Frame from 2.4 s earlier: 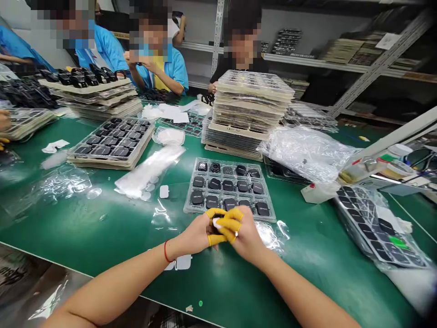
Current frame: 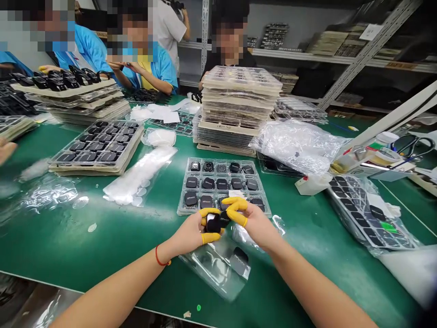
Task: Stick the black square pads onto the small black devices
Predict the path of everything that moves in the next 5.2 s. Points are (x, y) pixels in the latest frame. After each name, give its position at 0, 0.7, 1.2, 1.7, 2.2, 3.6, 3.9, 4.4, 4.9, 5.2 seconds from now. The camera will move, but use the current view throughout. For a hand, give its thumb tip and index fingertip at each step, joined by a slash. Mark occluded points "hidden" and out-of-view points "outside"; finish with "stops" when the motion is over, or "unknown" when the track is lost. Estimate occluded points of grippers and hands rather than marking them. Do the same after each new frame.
small black square device: (213, 223) (216, 234) (216, 234) (215, 232) (222, 165) stops
small black square device: (208, 167) (208, 167) (208, 167) (208, 167) (208, 167) (216, 230) (212, 226) (211, 222) (202, 225) (202, 217)
white wiping cloth: (236, 195) (236, 195) (236, 195) (236, 195) (236, 195) (236, 196) (218, 222) (224, 201) stops
clear plastic backing sheet: (220, 264) (220, 264) (220, 264) (220, 264) (220, 264) (220, 264) (220, 264) (220, 264) (221, 244) (221, 246)
black square pad: (224, 219) (218, 232) (217, 232) (215, 231) (222, 164) stops
black square pad: (240, 261) (240, 261) (240, 261) (240, 261) (240, 261) (240, 261) (240, 261) (240, 261) (233, 219) (234, 221)
left hand: (222, 236)/(221, 214) (222, 245)/(228, 222) (222, 246)/(229, 222) (223, 243)/(228, 225) (219, 230)/(222, 216) (223, 247)/(225, 223) (221, 239)/(223, 219) (219, 232)/(218, 213) (205, 216)/(212, 218) (210, 215)/(209, 207)
right hand: (227, 212)/(229, 218) (220, 222)/(222, 227) (220, 222)/(220, 227) (211, 225)/(208, 225) (227, 164)/(225, 162) (240, 207)/(236, 200) (222, 218)/(219, 222) (227, 207)/(224, 201) (240, 217)/(233, 213) (242, 218)/(237, 218)

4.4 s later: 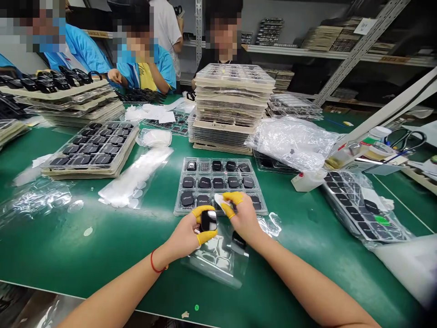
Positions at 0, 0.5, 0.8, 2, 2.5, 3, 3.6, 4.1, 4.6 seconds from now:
small black square device: (208, 220) (199, 224) (198, 216) (213, 231) (215, 230) (205, 164) (204, 166) stops
small black square device: (191, 166) (191, 166) (191, 166) (191, 166) (191, 166) (191, 166) (191, 166) (213, 235) (211, 223)
clear plastic backing sheet: (220, 259) (216, 243) (216, 245) (210, 273) stops
black square pad: (238, 240) (229, 218) (229, 220) (214, 229) (215, 229) (204, 163) stops
left hand: (215, 231)/(214, 211) (202, 215)/(208, 217) (206, 214)/(206, 206) (219, 239)/(222, 220) (219, 242)/(222, 221) (204, 214)/(203, 200) (199, 204)/(196, 194) (223, 251)/(226, 219) (218, 239)/(217, 218)
right hand: (223, 206)/(220, 199) (236, 215)/(228, 211) (237, 216)/(232, 216) (218, 221)/(216, 221) (209, 236)/(208, 217) (206, 159)/(204, 160) (192, 183)/(185, 180) (217, 233)/(212, 237) (225, 200)/(224, 195)

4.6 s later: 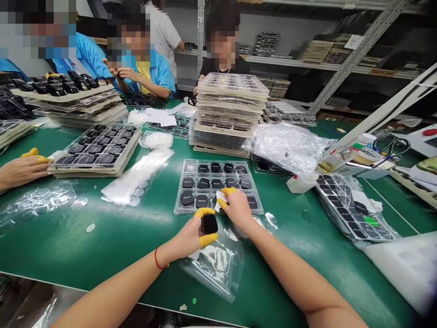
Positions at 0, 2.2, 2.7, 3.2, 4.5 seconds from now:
small black square device: (210, 223) (215, 230) (203, 216) (192, 202) (210, 225)
white wiping cloth: (220, 200) (250, 225) stops
full sheet of black pads: hidden hidden (107, 212) hidden (58, 140)
left hand: (217, 235)/(216, 215) (199, 235)/(204, 225) unknown

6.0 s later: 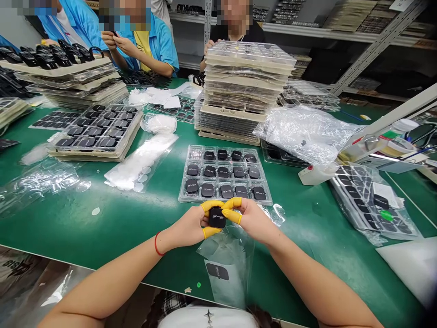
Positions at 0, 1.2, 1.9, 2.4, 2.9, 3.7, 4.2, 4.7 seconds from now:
small black square device: (216, 218) (190, 152) hidden hidden hidden hidden hidden hidden
black square pad: (217, 217) (190, 152) hidden hidden hidden hidden hidden hidden
clear tray of padded devices: (224, 174) (223, 173) (237, 178) (176, 181) (152, 214) (94, 138) (86, 124) (83, 123)
clear tray of bare devices: hidden hidden (228, 225) (228, 225) (228, 225) (228, 225) (219, 182) (217, 174)
left hand: (223, 230)/(227, 208) (199, 197)/(202, 188) (185, 187)/(193, 174) (97, 205)/(131, 196) unknown
right hand: (223, 212)/(221, 212) (244, 155)/(241, 151) (282, 178)/(278, 175) (250, 165)/(240, 156) (214, 173)/(205, 177) (137, 187)/(141, 176) (251, 202)/(247, 192) (241, 202)/(237, 189)

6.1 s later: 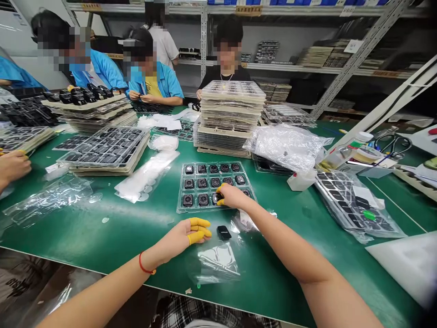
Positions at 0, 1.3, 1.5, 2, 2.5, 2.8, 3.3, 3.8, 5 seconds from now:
small black square device: (218, 198) (211, 219) (212, 219) (209, 217) (211, 222) (211, 220) (202, 214) (209, 224) (207, 220)
white wiping cloth: (247, 220) (247, 220) (239, 213) (200, 219) (222, 200) (215, 206) (215, 206) (220, 200) (211, 208)
left hand: (207, 230)/(209, 224) (218, 230)/(218, 212) (219, 229)/(219, 211) (216, 229)/(219, 212) (218, 234)/(220, 215) (216, 234)/(218, 214) (207, 226)/(211, 208) (214, 236)/(217, 221) (212, 231)/(214, 217)
right hand: (220, 202)/(217, 198) (260, 205)/(261, 204) (242, 212)/(239, 212) (209, 219)/(203, 219) (224, 202)/(220, 200) (227, 216)/(219, 211) (229, 203)/(225, 203) (223, 209)/(216, 208) (222, 217)/(211, 217)

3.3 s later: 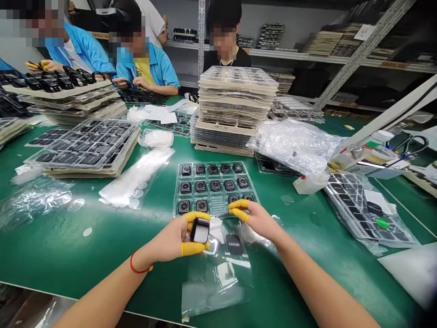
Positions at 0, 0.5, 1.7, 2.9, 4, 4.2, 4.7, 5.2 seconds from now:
small black square device: (200, 231) (209, 242) (206, 237) (196, 217) (194, 236) (193, 263) (203, 233) (194, 222)
white wiping cloth: (217, 229) (224, 219) (212, 228) (246, 221) stops
clear plastic backing sheet: (222, 269) (222, 269) (222, 269) (210, 262) (217, 252) (218, 260) (195, 277) (192, 264)
black square pad: (234, 244) (234, 244) hidden (237, 244) (208, 251) (213, 269) (222, 291) (222, 291)
left hand: (207, 250)/(211, 223) (215, 260)/(218, 239) (213, 254)/(215, 234) (200, 221)/(199, 206) (202, 244)/(202, 227) (202, 266)/(203, 255) (218, 231)/(216, 226) (208, 226)/(207, 214)
right hand: (232, 214)/(227, 213) (225, 224)/(217, 222) (225, 234)/(211, 233) (236, 235)/(226, 224) (216, 250)/(214, 262) (223, 268)/(229, 286) (221, 243)/(215, 235) (245, 284)/(244, 279)

